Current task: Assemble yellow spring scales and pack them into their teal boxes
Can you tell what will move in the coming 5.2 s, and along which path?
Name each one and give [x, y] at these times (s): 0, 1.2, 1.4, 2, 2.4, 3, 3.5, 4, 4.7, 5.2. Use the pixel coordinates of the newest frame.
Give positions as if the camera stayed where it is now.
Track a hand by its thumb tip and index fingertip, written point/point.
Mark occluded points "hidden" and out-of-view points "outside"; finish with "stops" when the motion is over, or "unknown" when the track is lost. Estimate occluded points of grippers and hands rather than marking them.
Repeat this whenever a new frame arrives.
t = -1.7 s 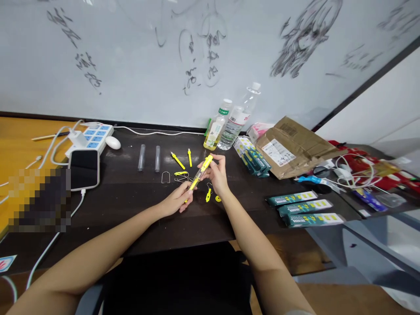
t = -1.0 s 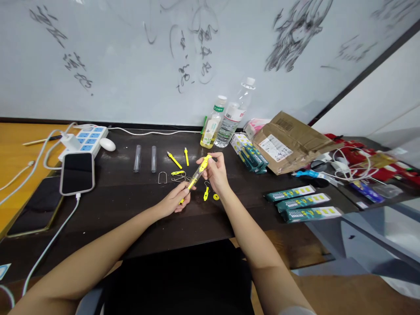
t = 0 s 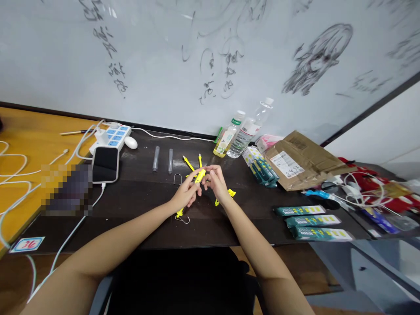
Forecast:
yellow spring scale with clear tube: [191, 190] [187, 183] [186, 182] [186, 183] [186, 185] [184, 186] [185, 188] [185, 191] [189, 189] [191, 191]
left hand: [200, 183]/[200, 168] [193, 177]/[193, 162] [193, 177]/[192, 162] [193, 177]/[193, 163] [193, 179]/[195, 165] [191, 177]/[191, 164] [193, 182]/[196, 168] [192, 185]/[197, 172] [197, 181]/[197, 168] [198, 180]/[196, 166]
right hand: [211, 171]/[209, 169] [195, 180]/[192, 181] [195, 180]/[192, 179] [198, 175]/[199, 177] [200, 175]/[198, 175] [206, 171]/[204, 172] [200, 177]/[197, 178] [198, 178]/[197, 180] [200, 176]/[200, 179] [200, 176]/[196, 180]

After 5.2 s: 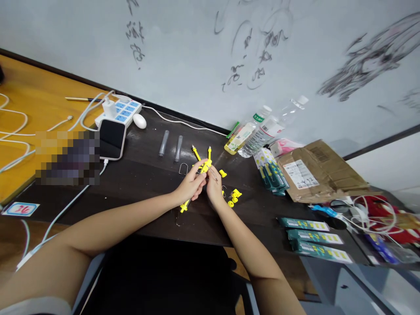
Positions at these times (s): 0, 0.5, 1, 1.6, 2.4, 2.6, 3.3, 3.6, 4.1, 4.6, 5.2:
yellow spring scale with clear tube: [197, 184] [196, 178] [194, 176] [192, 175] [191, 183] [191, 184] [189, 188] stops
left hand: [207, 175]/[207, 159] [205, 168]/[205, 151] [206, 176]/[206, 154] [203, 172]/[205, 154] [202, 178]/[205, 165] [201, 180]/[206, 167] [203, 173]/[203, 168] [201, 172]/[202, 174] [200, 168]/[200, 173] [203, 169]/[203, 176] [203, 170]/[204, 178]
right hand: [209, 170]/[204, 173] [216, 166]/[204, 173] [205, 172]/[199, 182] [209, 171]/[209, 177] [209, 172]/[208, 174] [207, 173]/[207, 175] [206, 173]/[205, 175] [205, 174]/[205, 175] [203, 170]/[204, 175] [206, 169]/[208, 176] [208, 171]/[212, 177]

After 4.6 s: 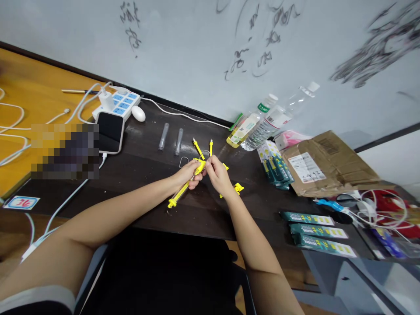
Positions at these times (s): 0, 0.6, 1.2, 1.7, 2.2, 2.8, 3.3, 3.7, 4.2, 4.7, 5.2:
yellow spring scale with clear tube: [188, 182] [189, 183] [188, 183] [188, 176] [191, 183] [194, 181] [194, 182] [195, 179] [193, 179] [196, 177] [219, 178]
metal wire handle ring: [207, 160] [212, 159] [215, 159] [210, 157] [215, 162] [217, 160] [217, 164] [222, 160] [217, 162] [221, 160] hidden
left hand: [203, 163]/[203, 169] [204, 163]/[205, 172] [205, 163]/[201, 175] [198, 159]/[203, 159] [211, 175]/[210, 169] [210, 165]/[209, 171] [215, 175]/[212, 178] [214, 173]/[211, 177] [211, 173]/[210, 174] [209, 172]/[209, 170] [217, 182]/[216, 184]
right hand: [206, 162]/[209, 170] [208, 164]/[213, 170] [210, 167]/[214, 172] [219, 158]/[215, 160] [211, 161]/[213, 163] [216, 160]/[218, 164] [217, 162]/[217, 166] [215, 166]/[211, 166] [213, 166]/[210, 165] [219, 160]/[219, 160] [243, 150]/[243, 153]

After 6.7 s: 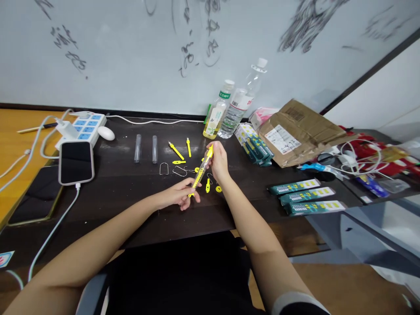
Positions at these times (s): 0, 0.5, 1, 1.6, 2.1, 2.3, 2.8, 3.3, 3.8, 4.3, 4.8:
yellow spring scale with clear tube: [201, 171] [210, 166] [211, 163] [219, 164] [214, 163] [223, 162] [222, 162] [217, 163] [212, 164] [210, 164] [207, 164]
left hand: [198, 189]/[201, 187] [201, 189]/[202, 190] [196, 190]/[196, 179] [196, 194]/[200, 181] [195, 189]/[191, 188] [197, 193]/[193, 192] [195, 197]/[193, 195] [195, 192]/[196, 185] [196, 185]/[195, 189] [195, 184]/[193, 187] [191, 180]/[189, 183]
right hand: [216, 143]/[209, 149] [227, 138]/[223, 144] [231, 138]/[226, 144] [246, 135]/[239, 142] [236, 137]/[232, 144] [254, 134]/[246, 142] [248, 135]/[241, 142] [235, 137]/[228, 144] [232, 139]/[226, 145] [230, 141]/[225, 148] [229, 144]/[224, 151]

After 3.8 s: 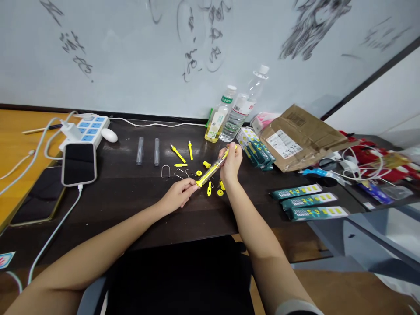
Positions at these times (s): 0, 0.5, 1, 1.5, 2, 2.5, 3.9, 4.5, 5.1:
yellow spring scale with clear tube: [214, 167] [212, 167] [209, 167] [209, 167] [202, 161] [221, 168] [220, 168] [187, 172] [181, 167]
left hand: [198, 187]/[197, 191] [197, 186]/[195, 190] [193, 183]/[191, 186] [194, 182]/[188, 187] [186, 172]/[180, 177] [203, 196]/[199, 191] [201, 192]/[197, 191] [191, 177]/[189, 182] [186, 169]/[184, 162]
right hand: [234, 142]/[228, 148] [232, 144]/[228, 151] [231, 147]/[226, 154] [230, 148]/[225, 154] [230, 146]/[223, 149] [247, 143]/[235, 148] [242, 143]/[232, 149] [198, 156]/[185, 159] [219, 158]/[213, 150]

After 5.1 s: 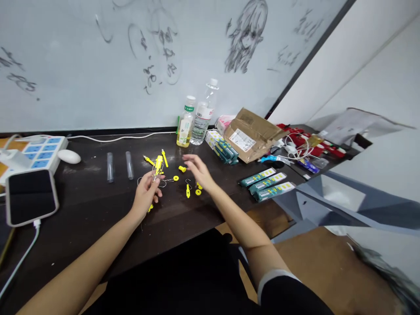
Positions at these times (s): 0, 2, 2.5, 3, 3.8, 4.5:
yellow spring scale with clear tube: [156, 178] [164, 183] [159, 183] [146, 177] [141, 182] [142, 188]
teal scale box: [273, 192] hidden [237, 178] [188, 171] [192, 175] [188, 181]
left hand: [160, 178]/[158, 172] [168, 187]/[166, 175] [162, 187]/[162, 176] [151, 180]/[154, 166] [150, 182]/[153, 172] [153, 187]/[153, 184]

